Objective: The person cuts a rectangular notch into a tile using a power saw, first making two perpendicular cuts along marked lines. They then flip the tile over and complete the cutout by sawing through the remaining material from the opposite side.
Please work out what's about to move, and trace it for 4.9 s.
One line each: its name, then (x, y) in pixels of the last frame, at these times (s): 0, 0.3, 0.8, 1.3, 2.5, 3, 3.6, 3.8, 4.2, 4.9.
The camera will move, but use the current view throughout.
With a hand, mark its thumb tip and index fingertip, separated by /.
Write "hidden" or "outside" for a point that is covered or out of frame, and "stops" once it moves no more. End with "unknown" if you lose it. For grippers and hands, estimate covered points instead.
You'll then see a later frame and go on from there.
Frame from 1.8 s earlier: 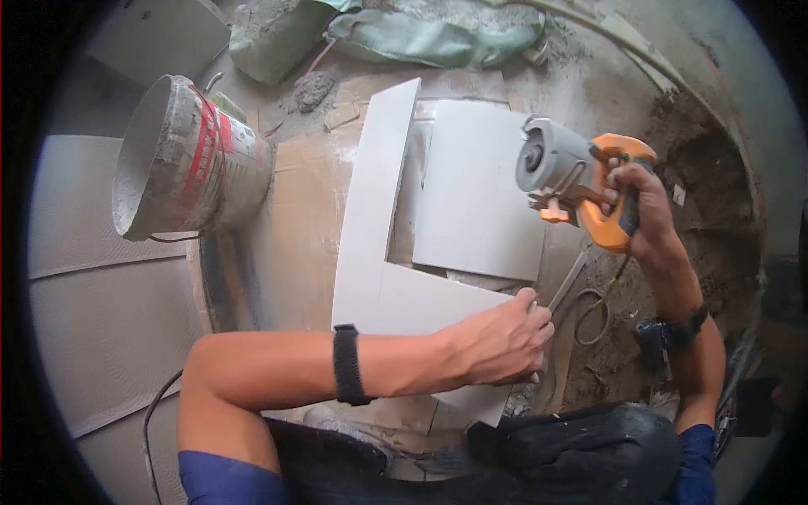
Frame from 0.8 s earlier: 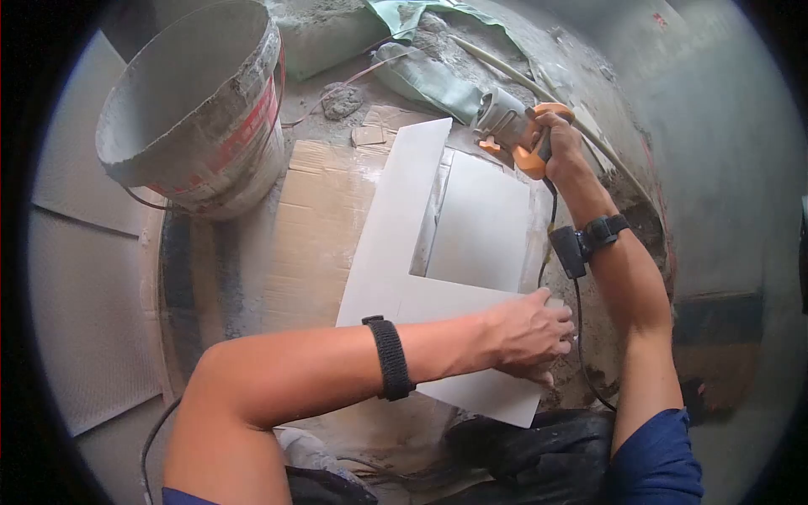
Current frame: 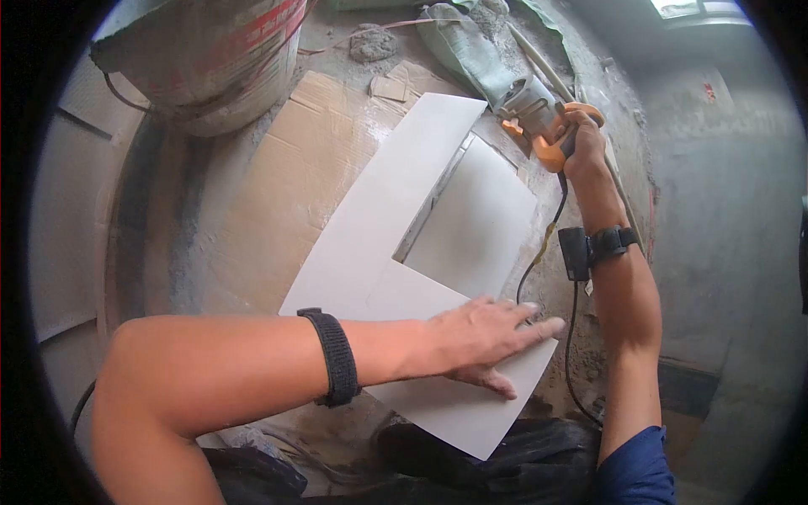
left hand: (511, 394)/(556, 322) (429, 380)/(461, 313) (311, 368)/(338, 309) (314, 351)/(347, 293) (312, 357)/(345, 290) unknown

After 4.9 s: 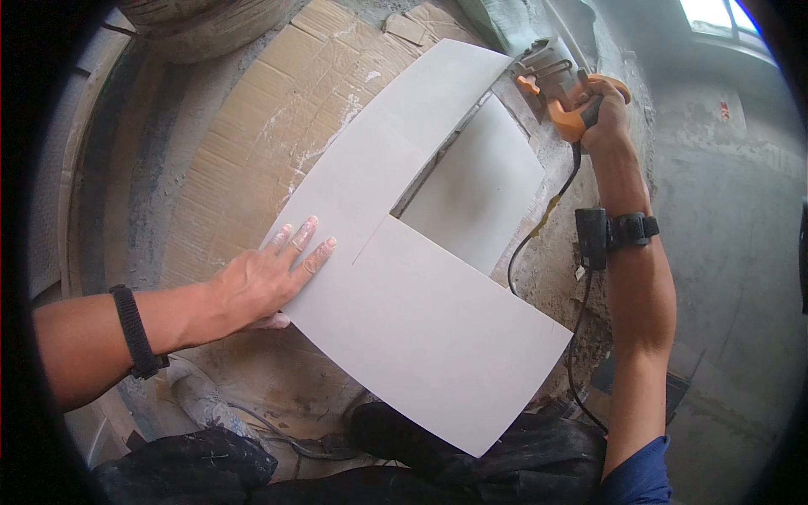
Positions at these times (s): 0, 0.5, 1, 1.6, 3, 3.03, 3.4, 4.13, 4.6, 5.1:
orange and grey power saw: (564, 88) (563, 90) (561, 91) (557, 92) (557, 99) (557, 99) (559, 100) (555, 107) (554, 110) (549, 115)
right hand: (591, 82)/(588, 83) (588, 80)/(585, 83) (591, 82)/(587, 88) (588, 86)/(584, 87) (588, 88)/(584, 88) (588, 88)/(583, 88) (589, 87)/(583, 89) (588, 101)/(584, 96) (587, 103)/(581, 101) (585, 111)/(581, 108)

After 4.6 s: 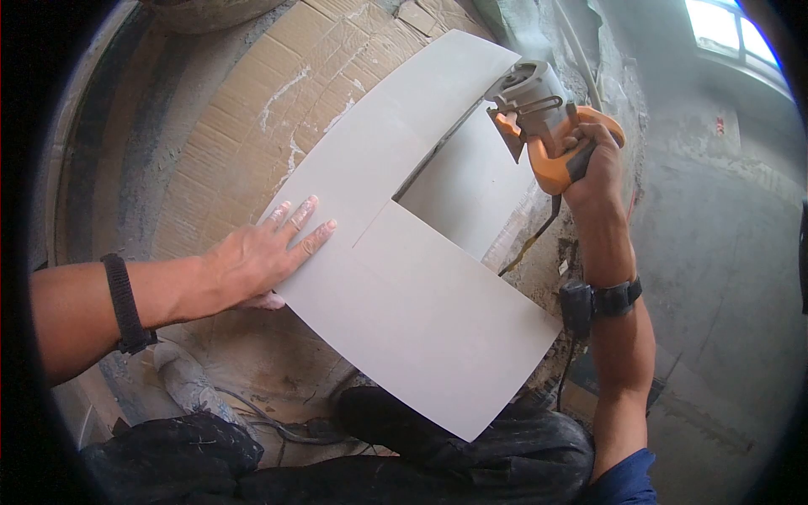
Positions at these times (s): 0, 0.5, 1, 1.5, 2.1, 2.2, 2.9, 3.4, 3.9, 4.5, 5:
orange and grey power saw: (549, 125) (544, 129) (568, 142) (581, 235) (561, 252) (562, 250) (569, 230) (564, 201) (564, 190) (566, 191) (562, 184)
white L-shaped tile: (380, 217) (379, 219) (377, 217) (370, 217) (372, 223) (370, 224) (381, 248) (392, 276) (400, 278) stops
left hand: (275, 300)/(326, 220) (271, 302)/(323, 221) (299, 284)/(326, 204) (449, 154)/(448, 99) (454, 161)/(460, 108) (444, 154)/(439, 109) (364, 375)/(421, 363) (401, 378)/(442, 384) (409, 385)/(449, 391) (412, 384)/(455, 393) (414, 388)/(458, 395)
right hand: (582, 125)/(577, 120) (579, 132)/(576, 127) (609, 150)/(603, 144) (616, 250)/(611, 241) (596, 271)/(590, 259) (599, 268)/(592, 258) (601, 244)/(600, 236) (596, 212)/(589, 203) (595, 198)/(590, 190) (598, 197)/(593, 192) (594, 197)/(586, 183)

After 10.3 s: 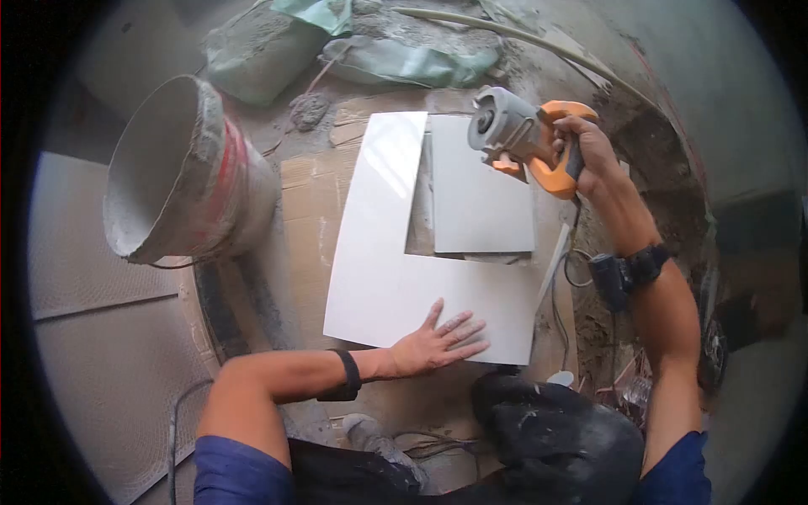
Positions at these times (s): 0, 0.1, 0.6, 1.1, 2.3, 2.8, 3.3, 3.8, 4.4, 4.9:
orange and grey power saw: (528, 140) (533, 148) (514, 176) (492, 173) (479, 174) (463, 171) (462, 172) (461, 175) (461, 170) (458, 169)
left hand: (455, 357)/(488, 343) (455, 354)/(486, 341) (453, 347)/(475, 327) (424, 327)/(445, 328) (417, 334)/(435, 336) stops
right hand: (558, 123)/(557, 122) (565, 135)/(564, 133) (544, 168)/(542, 165) (513, 166)/(514, 165) (498, 161)/(500, 164) (480, 162)/(483, 162) stops

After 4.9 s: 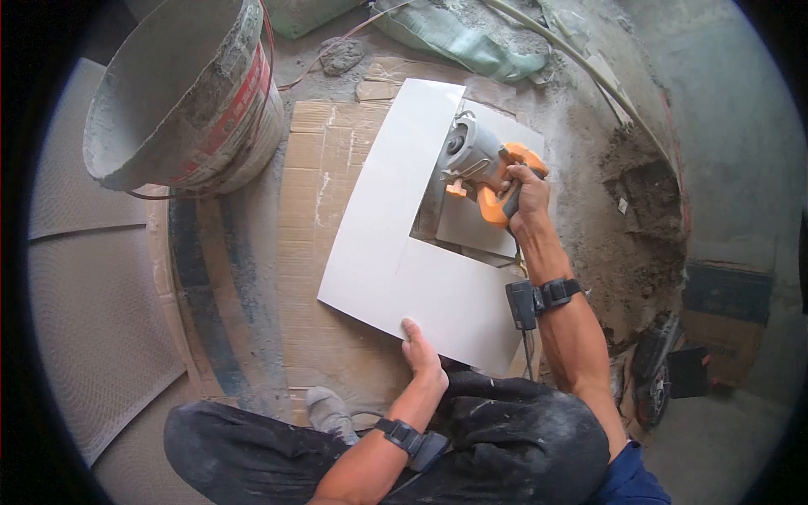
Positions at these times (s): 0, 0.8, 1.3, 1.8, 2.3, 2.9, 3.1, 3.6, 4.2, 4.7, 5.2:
orange and grey power saw: (489, 167) (487, 167) (486, 170) (484, 172) (483, 176) (481, 179) (479, 183) (479, 183) (479, 182) (479, 188) (478, 193)
right hand: (511, 168)/(511, 166) (509, 170)/(510, 167) (508, 171)/(509, 167) (507, 175)/(508, 171) (507, 178)/(507, 175) (505, 183)/(505, 183) (504, 184)/(504, 187) (502, 185)/(502, 184) (504, 184)/(504, 183) (504, 191)/(504, 187) (504, 192)/(504, 191)

